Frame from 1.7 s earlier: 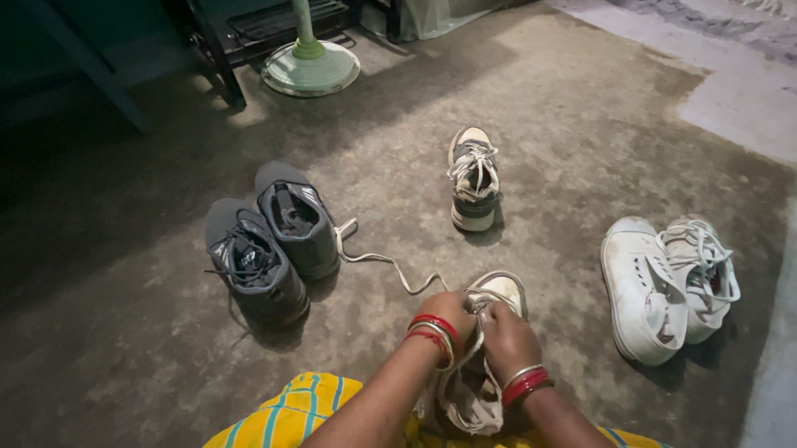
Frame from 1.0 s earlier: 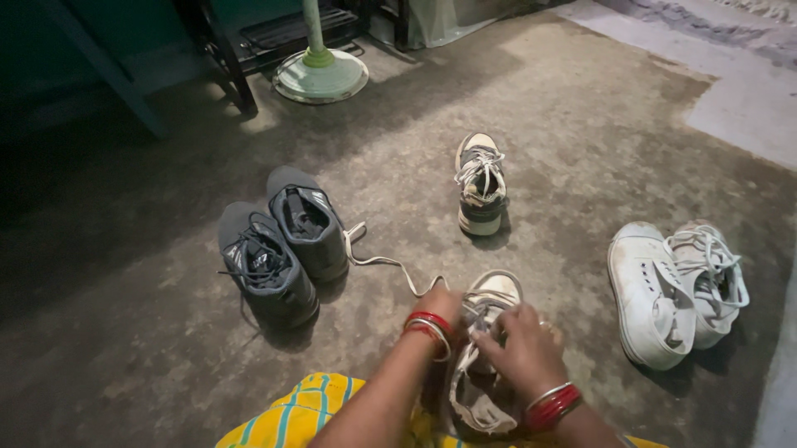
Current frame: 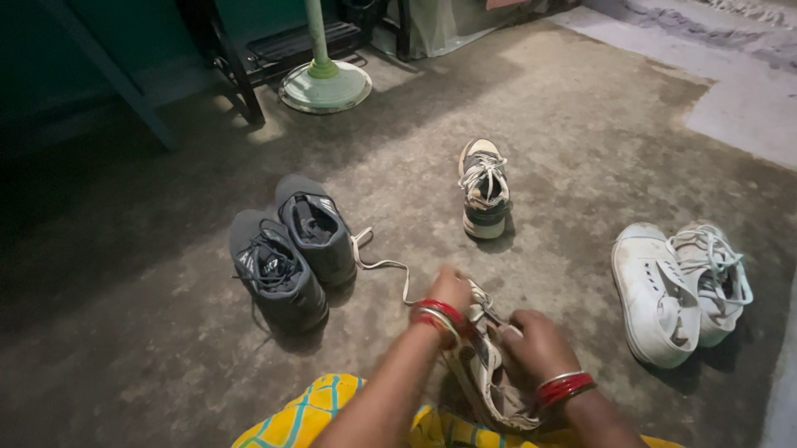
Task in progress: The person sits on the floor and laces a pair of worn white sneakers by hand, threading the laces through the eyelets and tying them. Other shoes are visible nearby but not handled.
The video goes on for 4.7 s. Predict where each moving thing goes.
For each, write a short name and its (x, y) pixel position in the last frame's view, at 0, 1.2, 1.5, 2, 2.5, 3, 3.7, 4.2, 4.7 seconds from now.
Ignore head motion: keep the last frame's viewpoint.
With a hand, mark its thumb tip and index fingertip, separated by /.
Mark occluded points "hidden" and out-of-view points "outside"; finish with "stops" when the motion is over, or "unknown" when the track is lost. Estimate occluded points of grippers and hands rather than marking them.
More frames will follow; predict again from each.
worn cream and grey sneaker: (486, 358) (496, 352) (495, 356) (496, 353) (492, 355) (478, 353) (452, 316) (475, 328) (483, 316)
left hand: (462, 282)/(457, 279) (502, 321)/(493, 320) (502, 334)/(495, 333) (494, 317)/(485, 318) (502, 325)/(490, 326) (492, 322)/(484, 323) (468, 299)/(464, 297) (496, 306)/(487, 300) (495, 294)/(493, 290)
right hand: (503, 329)/(512, 326) (525, 321)/(521, 327) (522, 323)/(517, 324) (522, 318)/(519, 321) (521, 322)/(518, 325) (513, 331)/(515, 331) (480, 311)/(485, 305) (506, 310)/(513, 303) (520, 291)/(513, 292)

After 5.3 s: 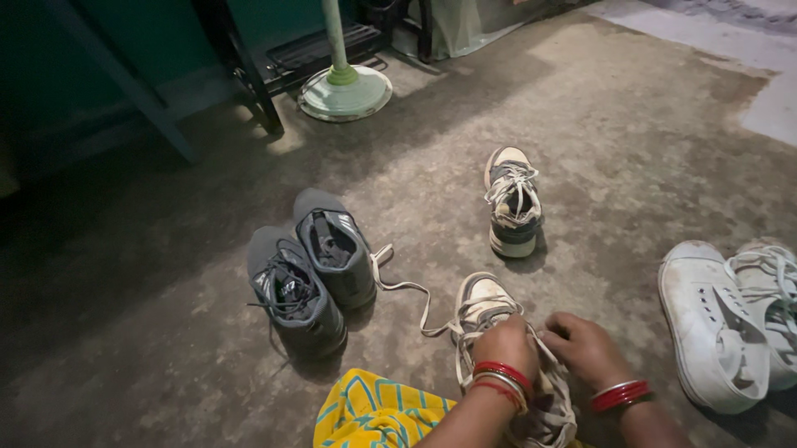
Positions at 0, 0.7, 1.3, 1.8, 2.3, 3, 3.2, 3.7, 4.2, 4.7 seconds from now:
left hand: (529, 333)/(520, 334) (525, 338)/(515, 339) (526, 348)/(515, 321) (521, 374)/(478, 319) (517, 384)/(484, 338) (496, 334)/(496, 327) (495, 333)/(499, 330) (493, 339)/(500, 333) (496, 340)/(502, 336) (503, 345)/(506, 341)
right hand: (545, 335)/(547, 339) (544, 332)/(539, 342) (631, 309)/(628, 311) (686, 303)/(705, 282) (523, 359)/(521, 360) (531, 336)/(536, 339) (541, 335)/(528, 327) (525, 335)/(532, 333) (519, 336)/(525, 336) (516, 339)/(521, 340)

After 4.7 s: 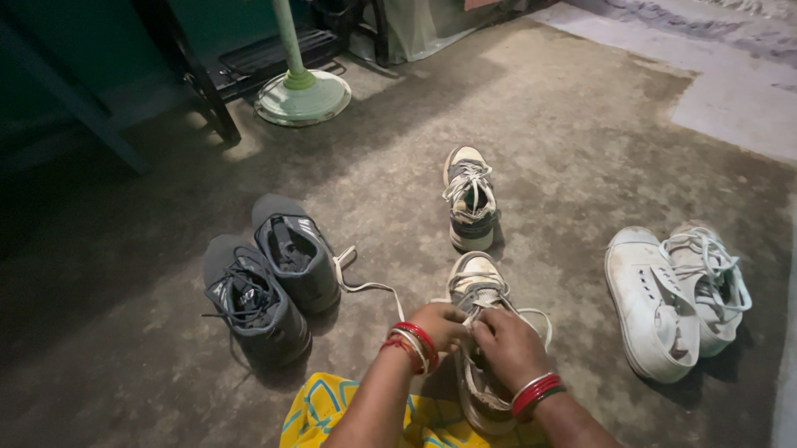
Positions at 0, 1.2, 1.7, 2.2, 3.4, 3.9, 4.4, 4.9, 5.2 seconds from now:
worn cream and grey sneaker: (483, 339) (455, 322) (455, 321) (482, 326) (469, 330) (467, 343) (489, 345) (491, 342) (502, 340)
long off-white shoelace: (391, 290) (391, 290) (391, 290) (391, 290) (391, 290) (377, 279) (369, 283) (374, 275) (396, 273)
left hand: (468, 331)/(471, 328) (409, 287)/(414, 295) (410, 293)/(418, 299) (378, 303)/(378, 306) (428, 290)/(435, 300) (420, 290)/(421, 286) (326, 252)/(313, 247) (486, 285)/(497, 269) (509, 336)/(520, 332)
right hand: (477, 324)/(483, 325) (520, 300)/(523, 289) (487, 328)/(480, 313) (517, 322)/(515, 310) (498, 323)/(495, 316) (503, 331)/(494, 317) (537, 312)/(524, 301) (523, 287)/(510, 285) (522, 288)/(514, 278)

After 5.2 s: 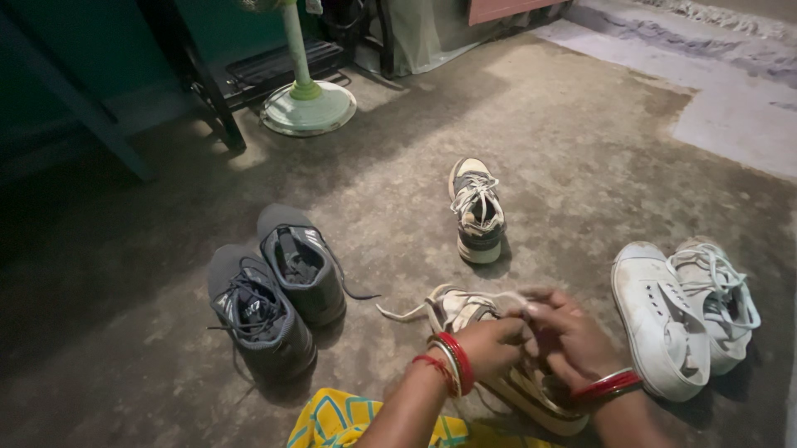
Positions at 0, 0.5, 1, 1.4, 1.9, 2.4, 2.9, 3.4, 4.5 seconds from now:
long off-white shoelace: (433, 299) (544, 300) (563, 296) (528, 290) (502, 288) (517, 296) (544, 308) (500, 310) (472, 314)
left hand: (521, 354)/(532, 351) (432, 281)/(430, 276) (466, 281)/(473, 271) (469, 273)/(482, 279) (472, 288)/(479, 292) (495, 305)/(510, 320) (474, 346)/(484, 330) (481, 338)/(482, 323) (479, 340)/(467, 319)
right hand: (534, 306)/(526, 295) (705, 282)/(715, 275) (637, 294)/(620, 286) (534, 336)/(528, 341) (585, 306)/(582, 300) (508, 315)/(506, 301) (502, 327)/(498, 315) (507, 327)/(500, 322) (494, 333)/(495, 328)

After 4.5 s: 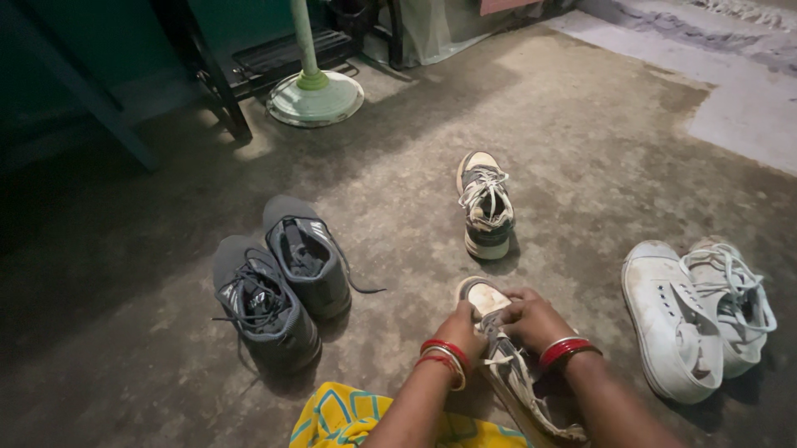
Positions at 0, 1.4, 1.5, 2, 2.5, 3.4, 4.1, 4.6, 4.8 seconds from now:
left hand: (483, 337)/(472, 316) (485, 339)/(471, 314) (483, 338)/(470, 315) (482, 332)/(470, 312) (482, 329)/(474, 319) (481, 325)/(479, 318) (491, 331)/(479, 320) (479, 328)/(476, 323) (472, 312)/(469, 315)
right hand: (499, 330)/(500, 325) (505, 329)/(501, 318) (503, 334)/(499, 315) (500, 331)/(500, 325) (505, 334)/(502, 322) (505, 331)/(500, 319) (500, 336)/(498, 317) (505, 331)/(505, 323) (505, 325)/(512, 312)

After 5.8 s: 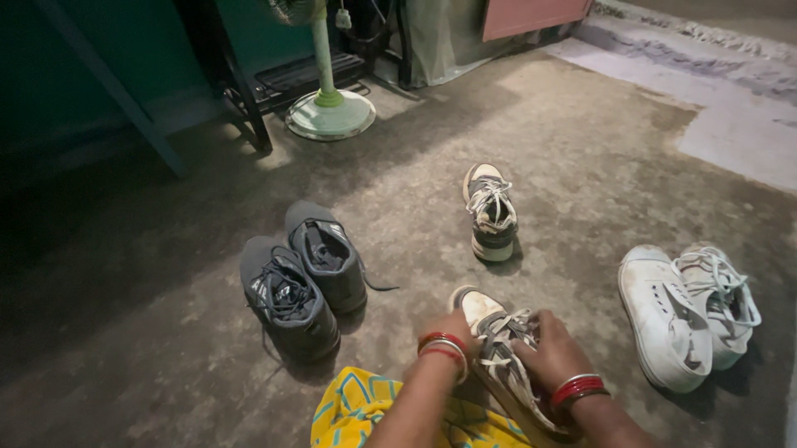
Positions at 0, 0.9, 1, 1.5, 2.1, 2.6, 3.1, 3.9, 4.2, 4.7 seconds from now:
worn cream and grey sneaker: (508, 362) (534, 343) (535, 342) (511, 342) (527, 341) (526, 341) (515, 338) (524, 335) stops
long off-white shoelace: (488, 327) (434, 285) (420, 286) (400, 312) (415, 300) (410, 305) (408, 313) (426, 317) stops
left hand: (484, 341)/(464, 329) (402, 282)/(410, 288) (364, 274)/(376, 280) (474, 311)/(468, 304) (386, 282)/(393, 290) (392, 274)/(390, 281) (471, 276)/(466, 281) (514, 314)/(502, 302) (508, 313)/(497, 297) (492, 283)/(489, 283)
right hand: (515, 341)/(534, 320) (561, 343)/(552, 330) (561, 338)/(558, 329) (538, 342)/(535, 335) (560, 337)/(559, 332) (555, 337)/(556, 332) (537, 329)/(542, 315) (556, 317)/(551, 312) (553, 316)/(548, 312) (555, 284)/(547, 289)

